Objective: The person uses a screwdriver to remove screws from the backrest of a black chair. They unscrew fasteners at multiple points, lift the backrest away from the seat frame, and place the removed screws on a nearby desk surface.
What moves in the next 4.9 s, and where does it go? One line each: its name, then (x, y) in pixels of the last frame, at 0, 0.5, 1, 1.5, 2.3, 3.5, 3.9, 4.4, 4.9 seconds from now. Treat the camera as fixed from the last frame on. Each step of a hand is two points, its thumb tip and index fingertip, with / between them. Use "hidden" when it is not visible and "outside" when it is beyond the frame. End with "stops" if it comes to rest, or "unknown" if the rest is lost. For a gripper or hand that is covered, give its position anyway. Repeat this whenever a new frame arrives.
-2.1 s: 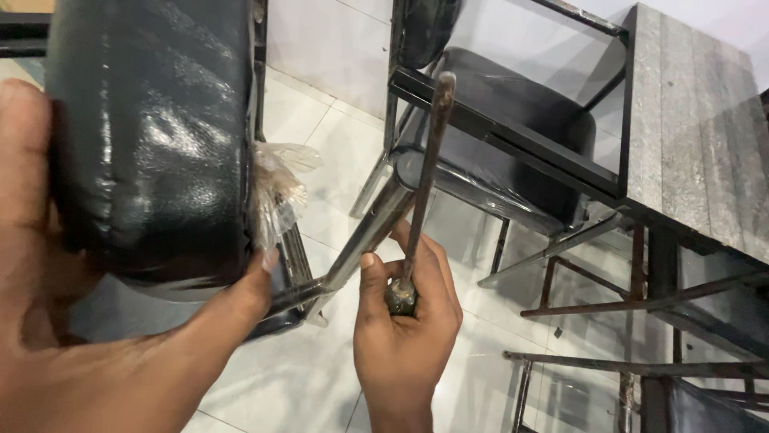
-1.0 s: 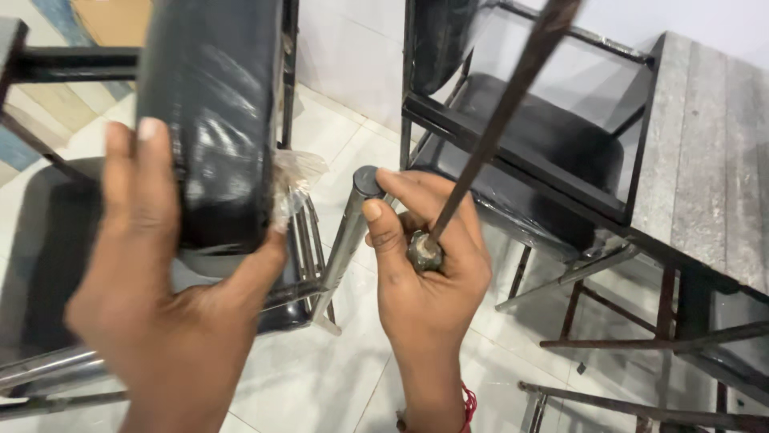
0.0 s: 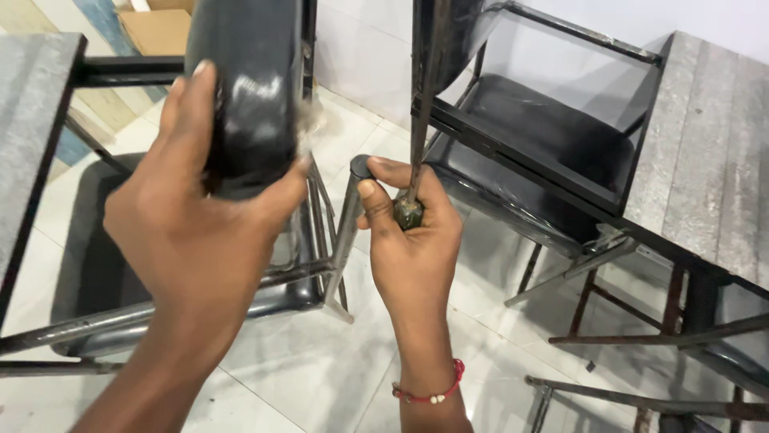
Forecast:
green-handled screwdriver: (419, 138) (419, 141) (438, 165) (405, 193) (386, 185) (394, 172) (407, 197) (312, 258) (275, 281)
black padded chair backrest: (246, 96) (296, 83) (297, 111) (286, 166) (288, 143) (340, 130) (318, 134) (296, 134) (313, 138)
left hand: (300, 158)/(207, 75) (331, 140)/(240, 59) (328, 205)/(220, 122) (338, 234)/(245, 173) (333, 244)/(240, 166) (320, 229)/(321, 156) (290, 220)/(292, 219) (279, 221)/(257, 205) (283, 234)/(272, 203)
right hand: (362, 179)/(372, 166) (367, 180)/(375, 170) (376, 197)/(392, 164) (362, 229)/(366, 216) (352, 224)/(351, 211) (353, 218)/(358, 192) (345, 237)/(368, 227) (308, 244)/(339, 202) (295, 260)/(312, 219)

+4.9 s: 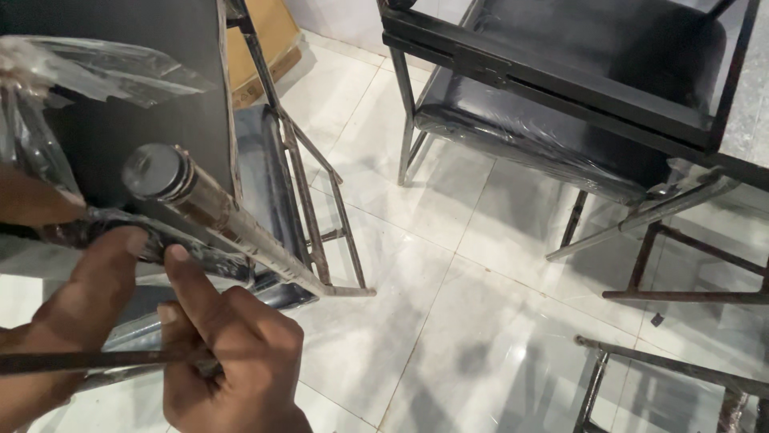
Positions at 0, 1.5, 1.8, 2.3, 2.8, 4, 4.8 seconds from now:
green-handled screwdriver: (120, 358) (394, 194) (365, 191) (338, 199) (364, 222) hidden outside
black padded chair backrest: (108, 126) (150, 156) (149, 152) (135, 145) (118, 117) (300, 19) (300, 19)
left hand: (152, 274)/(124, 232) (229, 232)/(171, 113) (203, 230)/(144, 143) (177, 260)/(128, 201) (101, 297)/(16, 251) unknown
right hand: (174, 311)/(178, 250) (274, 248)/(295, 219) (248, 250)/(277, 237) (252, 260)/(262, 226) (297, 289)/(305, 244) outside outside

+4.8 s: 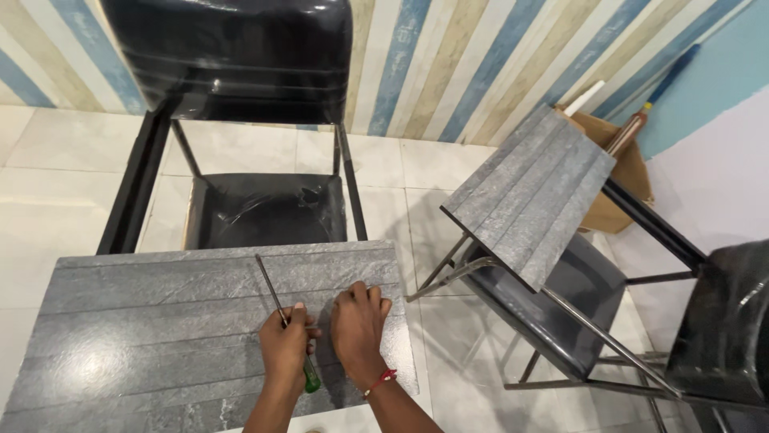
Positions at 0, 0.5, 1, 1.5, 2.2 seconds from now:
green-handled screwdriver: (286, 325) (327, 241) (618, 368) outside outside
silver screw: hidden (382, 217) (764, 386) outside outside
left hand: (300, 305)/(306, 315) (354, 224)/(365, 234) (747, 408)/(729, 361) outside outside
right hand: (337, 307)/(337, 306) (399, 209)/(404, 187) outside outside outside

